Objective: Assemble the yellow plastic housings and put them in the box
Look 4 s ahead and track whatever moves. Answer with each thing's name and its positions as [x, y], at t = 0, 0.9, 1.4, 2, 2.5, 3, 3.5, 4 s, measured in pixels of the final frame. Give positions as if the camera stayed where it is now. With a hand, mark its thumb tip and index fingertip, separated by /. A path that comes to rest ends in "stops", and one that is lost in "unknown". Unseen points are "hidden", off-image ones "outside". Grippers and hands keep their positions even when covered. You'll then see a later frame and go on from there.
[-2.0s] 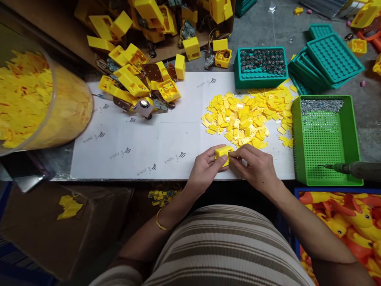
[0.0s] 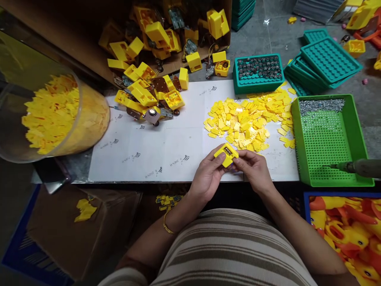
yellow plastic housing: [226, 155] [232, 160] [235, 164] [246, 163] [277, 165] stops
gray electric screwdriver: [366, 168] [366, 168] [366, 168] outside outside outside outside outside
flat yellow battery cover: hidden [242, 148] [234, 158] [246, 159] [276, 161] stops
left hand: [226, 154]/[227, 147] [228, 158]/[230, 150] [236, 159]/[237, 154] [253, 159]/[249, 154] [286, 161]/[279, 161] [279, 160]/[277, 159] [277, 161]/[276, 160] [283, 161]/[281, 161]
right hand: [232, 160]/[231, 157] [247, 148]/[243, 147] [234, 160]/[233, 161] outside outside outside outside outside

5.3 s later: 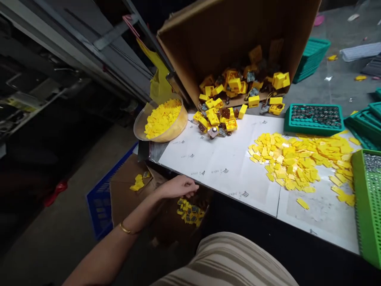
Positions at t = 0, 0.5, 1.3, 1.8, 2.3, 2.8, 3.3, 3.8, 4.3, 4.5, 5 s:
yellow housing with wired circuit board: hidden hidden [236, 181] [231, 186] [238, 191] [242, 178] [253, 188] [253, 187] [256, 191] [254, 190] [254, 206]
left hand: [202, 184]/[196, 188] [221, 123]/[218, 116] [232, 192]/[239, 193] [233, 196]/[232, 175] [240, 202]/[241, 186] [253, 193]/[242, 169] [255, 191]/[257, 185] [253, 185]/[257, 181] [257, 192]/[259, 182] [260, 198]/[257, 185] [262, 213]/[264, 204]

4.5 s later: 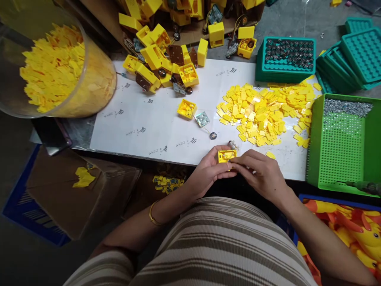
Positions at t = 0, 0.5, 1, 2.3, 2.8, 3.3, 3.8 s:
yellow housing with wired circuit board: [227, 157] [229, 174] [233, 177] [232, 159] [233, 159] [232, 161] [234, 168]
left hand: [233, 165]/[230, 151] [237, 180]/[238, 170] [241, 175]/[244, 170] [230, 151]/[240, 148] [240, 160]/[244, 150] [234, 164]/[245, 150] [233, 171]/[249, 158]
right hand: [235, 167]/[229, 165] [240, 159]/[234, 143] [248, 154]/[242, 151] [241, 169]/[237, 168] [240, 179]/[231, 176] [246, 178]/[235, 172] [243, 180]/[237, 176]

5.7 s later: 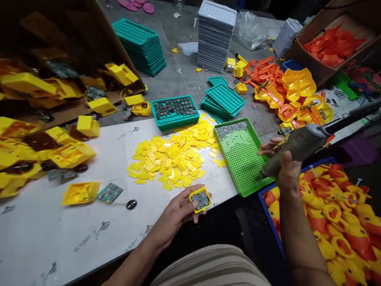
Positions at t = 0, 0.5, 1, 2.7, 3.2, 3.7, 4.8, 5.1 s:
yellow housing with wired circuit board: [200, 199] [212, 194] [212, 192] [211, 192] [193, 207] [182, 210] [157, 181] [158, 181]
gray electric screwdriver: [298, 148] [328, 146] [281, 111] hidden [277, 167] hidden [268, 171] [268, 171]
left hand: [202, 199]/[203, 187] [215, 194]/[215, 183] [216, 191]/[216, 183] [215, 194]/[220, 190] [189, 195]/[202, 193] [176, 221]/[191, 194] [156, 182]/[160, 167] [157, 181]/[161, 167]
right hand: [285, 156]/[274, 144] [284, 147]/[285, 139] [249, 119]/[250, 116] unknown

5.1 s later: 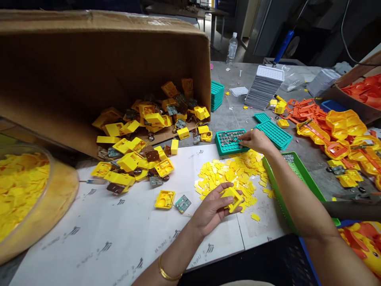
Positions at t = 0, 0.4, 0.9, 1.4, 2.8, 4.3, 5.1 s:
yellow housing with wired circuit board: [232, 199] [229, 196] [227, 193] [217, 187] [219, 184] [220, 189] [212, 191]
left hand: [235, 198]/[231, 186] [233, 196]/[230, 184] [231, 193]/[228, 181] [220, 183]/[219, 176] [219, 183]/[220, 176] [223, 186]/[225, 181] [217, 191]/[215, 180]
right hand: [241, 143]/[238, 141] [241, 144]/[237, 142] [242, 144]/[239, 144] [225, 181]/[222, 180] [243, 149]/[240, 150] [224, 187]/[221, 180] [233, 205]/[232, 201]

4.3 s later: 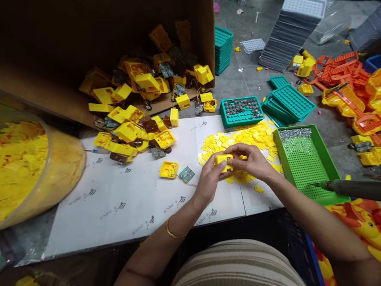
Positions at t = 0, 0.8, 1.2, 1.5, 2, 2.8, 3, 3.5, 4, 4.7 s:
yellow housing with wired circuit board: [224, 162] [215, 163] [214, 177] [212, 180] [240, 195] [243, 195] [238, 193] [262, 197] [273, 196] [272, 192]
gray electric screwdriver: [356, 189] [356, 189] [356, 189] [356, 189] [356, 189] [356, 189] [356, 189] outside outside outside
flat yellow battery cover: hidden hidden hidden [234, 203] [243, 193] [246, 188] [237, 188] [261, 192] [273, 192] [271, 188]
left hand: [227, 160]/[229, 154] [220, 164]/[219, 153] [216, 177]/[212, 164] [207, 178]/[210, 168] [234, 191]/[236, 182] [238, 190]/[237, 182] [235, 188]/[237, 181] [269, 192]/[262, 188] [282, 191]/[274, 188] [278, 187]/[273, 185]
right hand: [228, 161]/[225, 153] [237, 178]/[236, 175] [232, 185]/[231, 184] [242, 217]/[236, 203] [248, 198]/[243, 194] [259, 197]/[253, 190] unknown

